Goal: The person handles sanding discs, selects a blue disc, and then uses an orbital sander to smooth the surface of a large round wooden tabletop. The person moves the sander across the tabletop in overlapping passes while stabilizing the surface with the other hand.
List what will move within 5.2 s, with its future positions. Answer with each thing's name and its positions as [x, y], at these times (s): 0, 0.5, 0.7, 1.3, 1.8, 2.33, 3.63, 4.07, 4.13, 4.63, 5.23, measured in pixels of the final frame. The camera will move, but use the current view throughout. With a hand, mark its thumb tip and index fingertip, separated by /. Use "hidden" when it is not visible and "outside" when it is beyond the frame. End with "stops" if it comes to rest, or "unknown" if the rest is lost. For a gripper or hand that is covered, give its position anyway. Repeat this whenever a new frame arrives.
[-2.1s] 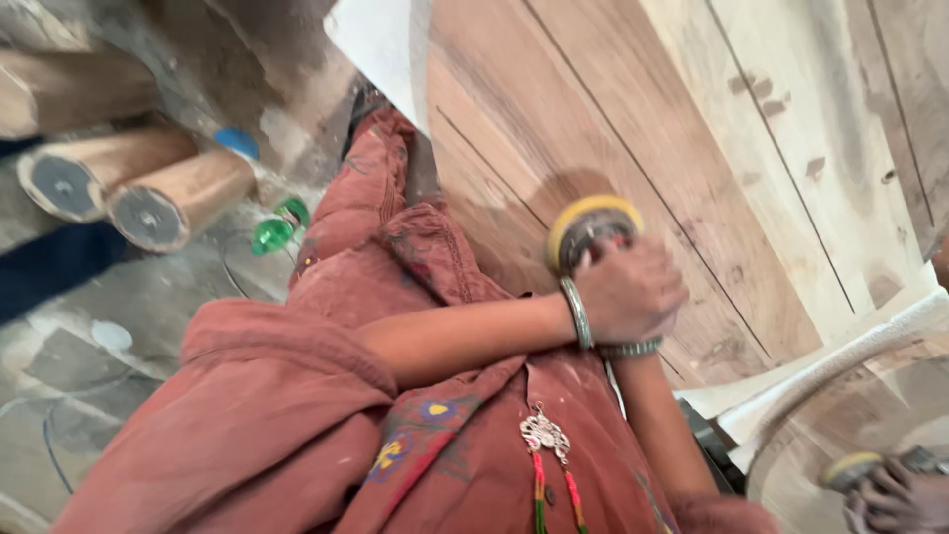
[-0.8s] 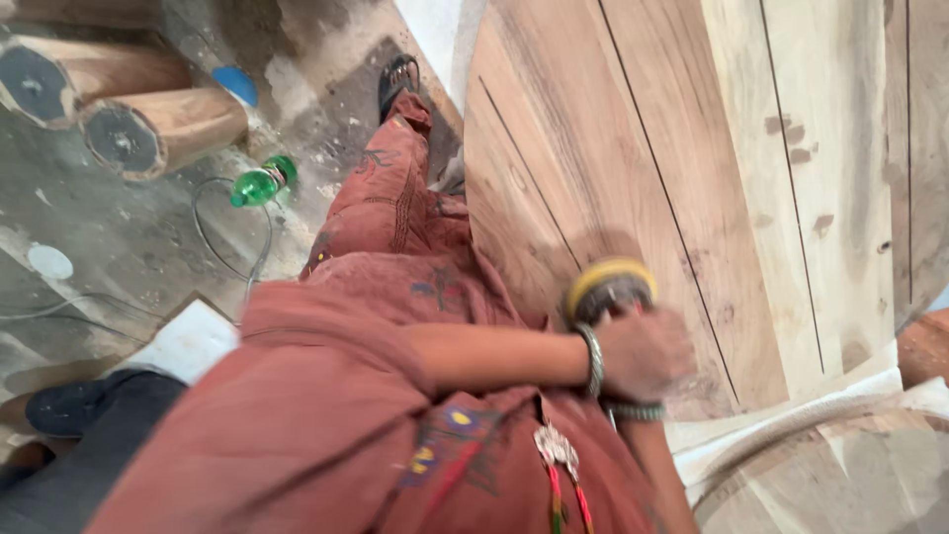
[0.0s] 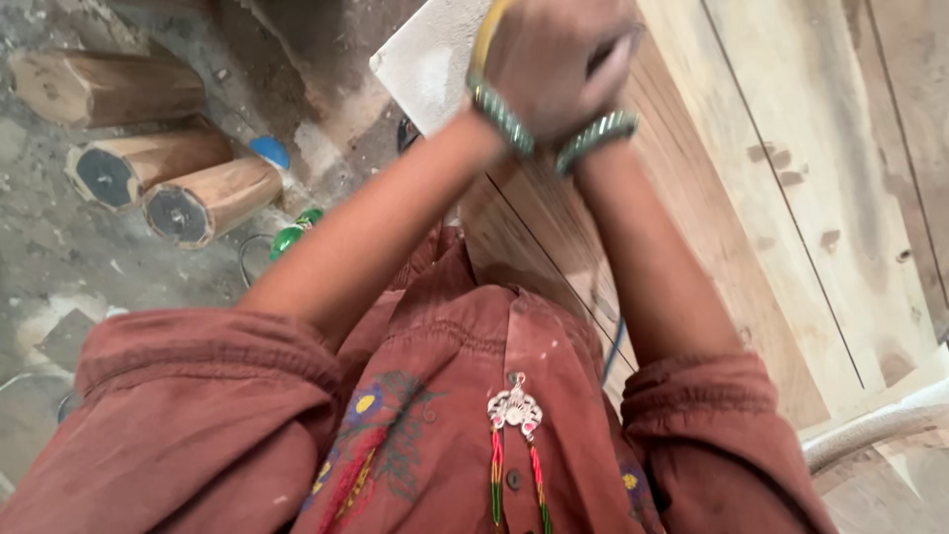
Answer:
yellow orbital sander with blue air hose: [526, 44] [619, 307] [576, 174] [632, 294] [659, 224] [718, 297] [860, 363] [854, 350] [853, 348] [846, 332] outside
left hand: [624, 63]/[627, 63] [688, 385]/[686, 369] [631, 248]/[640, 231] [671, 381]/[680, 369] [697, 319]/[713, 298] [754, 384]/[771, 378] [502, 138]/[493, 73] [507, 143]/[499, 79] [505, 144]/[496, 79] [509, 148]/[507, 82] [573, 210]/[598, 161]
right hand: [529, 64]/[541, 49] [614, 313]/[623, 302] [550, 208]/[560, 195] [599, 303]/[609, 293] [618, 231]/[632, 222] [691, 303]/[703, 297] [894, 368]/[912, 366] [673, 67]/[667, 89] [656, 60]/[657, 86] [871, 334]/[885, 335] outside

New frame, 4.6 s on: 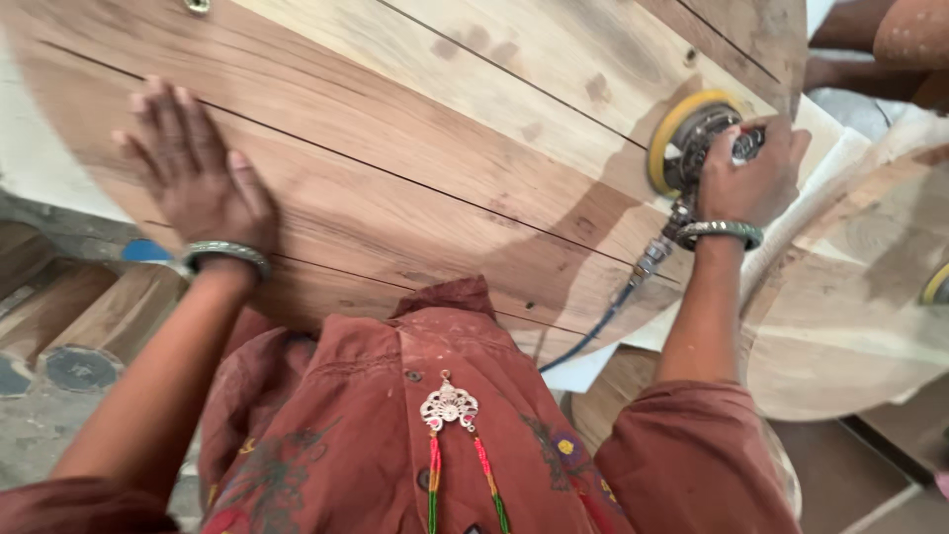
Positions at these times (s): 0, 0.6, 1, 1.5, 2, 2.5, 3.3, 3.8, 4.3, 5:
yellow orbital sander with blue air hose: [703, 144] outside outside [634, 268] [713, 223] [613, 285] [420, 176] [562, 302] stops
left hand: [240, 158]/[183, 93] [364, 176]/[353, 112] [348, 179]/[340, 116] [340, 173]/[326, 107] [337, 166]/[326, 92] [334, 166]/[317, 101] [233, 164]/[195, 102] [235, 163]/[186, 113] [253, 157]/[240, 128] [359, 150]/[328, 95]
right hand: [725, 133]/[739, 126] outside outside [657, 267]/[668, 267] [738, 219]/[752, 220] [637, 286]/[648, 286] [419, 179]/[449, 156] [572, 304]/[582, 298] unknown

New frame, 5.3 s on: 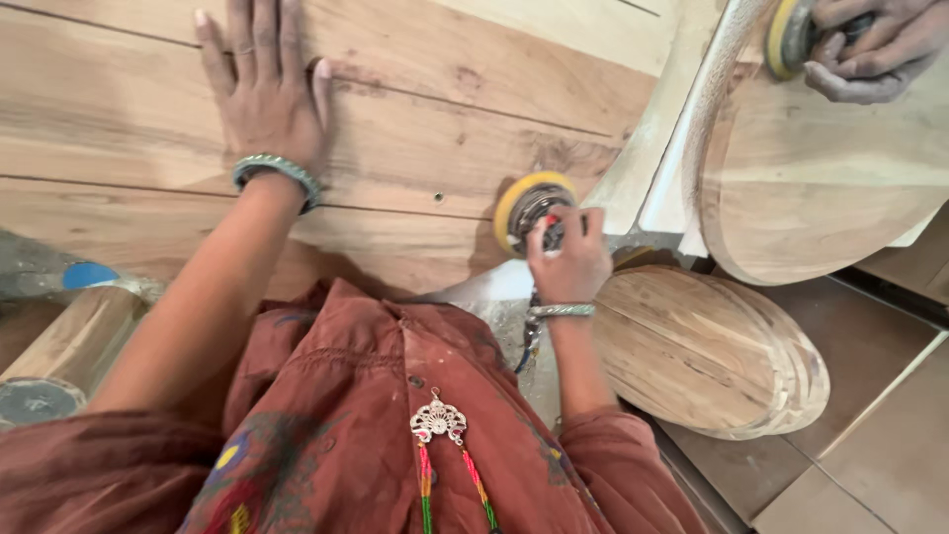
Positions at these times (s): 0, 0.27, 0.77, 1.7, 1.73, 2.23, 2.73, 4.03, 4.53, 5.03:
yellow orbital sander with blue air hose: [538, 217] [601, 123] [629, 63] outside outside outside outside outside outside outside
left hand: [321, 61]/outside [321, 82]/[274, 8] [322, 87]/[276, 16] [331, 95]/[296, 35] [333, 96]/[297, 35] [368, 116]/[333, 49] [368, 103]/[333, 32] [377, 105]/[345, 36] outside outside
right hand: [541, 217]/[553, 206] [615, 128]/[629, 118] [649, 52]/[662, 44] unknown

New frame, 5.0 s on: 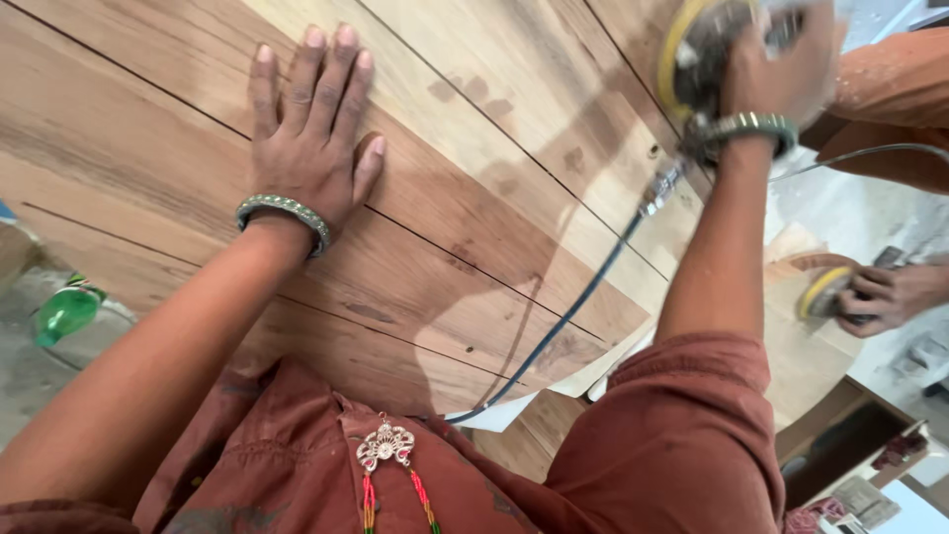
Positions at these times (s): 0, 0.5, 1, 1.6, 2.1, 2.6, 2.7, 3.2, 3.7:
yellow orbital sander with blue air hose: [715, 59] [707, 122] [716, 187] outside [722, 72] outside outside outside outside
left hand: [379, 134]/[358, 49] [363, 135]/[343, 52] [378, 146]/[363, 66] [394, 150]/[386, 73] [400, 145]/[391, 65] [313, 181]/[295, 106] [312, 180]/[295, 107] [307, 183]/[288, 108] [320, 181]/[303, 107]
right hand: [762, 27]/[783, 25] [749, 99]/[767, 105] [758, 169]/[777, 175] outside [770, 37]/[780, 39] outside outside outside outside

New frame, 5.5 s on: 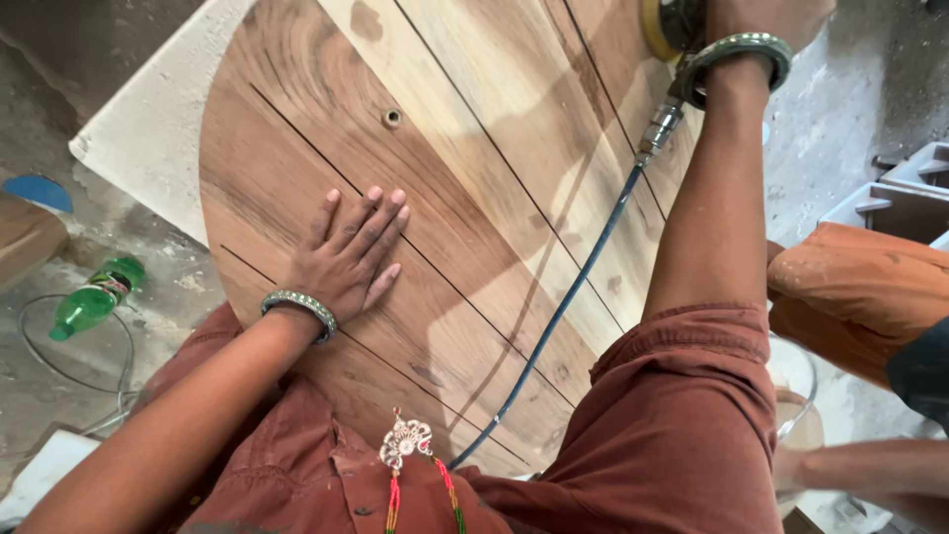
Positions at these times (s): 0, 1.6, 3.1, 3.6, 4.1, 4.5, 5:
left hand: [397, 262]/[404, 207] [396, 256]/[397, 191] [340, 215]/[292, 153] [348, 221]/[292, 156] [346, 245]/[285, 163] [358, 238]/[303, 155] [355, 249]/[294, 158]

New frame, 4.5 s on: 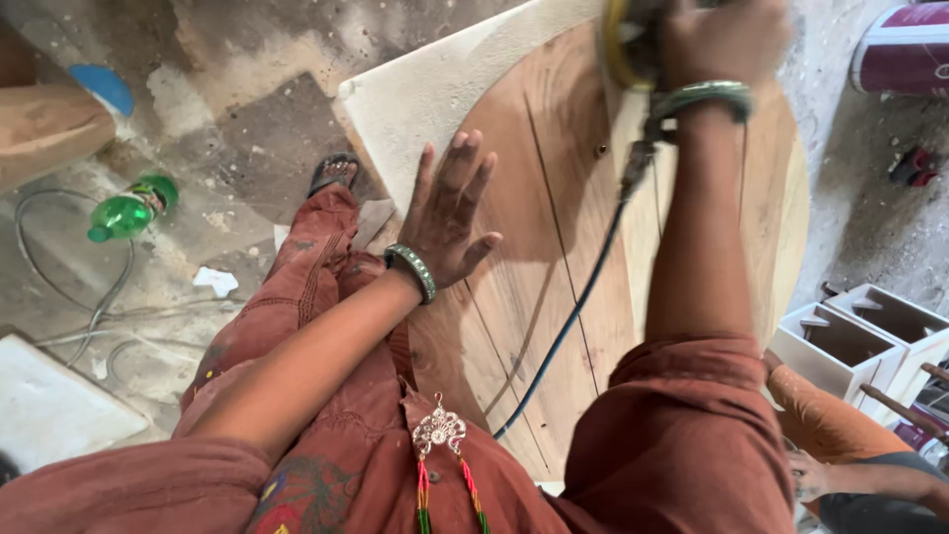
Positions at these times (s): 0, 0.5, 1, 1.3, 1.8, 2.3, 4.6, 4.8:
yellow orbital sander with blue air hose: [652, 39] [611, 39] [573, 67] [554, 69] [497, 126] [633, 64] [698, 148] [726, 271]
left hand: [501, 237]/[486, 155] [503, 246]/[486, 157] [496, 241]/[471, 148] [375, 230]/[325, 129] [315, 223]/[261, 128] [465, 192]/[450, 128] [536, 44]/outside [533, 55]/outside
right hand: outside/[706, 17] outside/[648, 4] [576, 34]/[604, 20] [546, 42]/[575, 22] [497, 110]/[509, 85] [666, 33]/[693, 49] [740, 163]/[762, 155] [751, 265]/[763, 275]

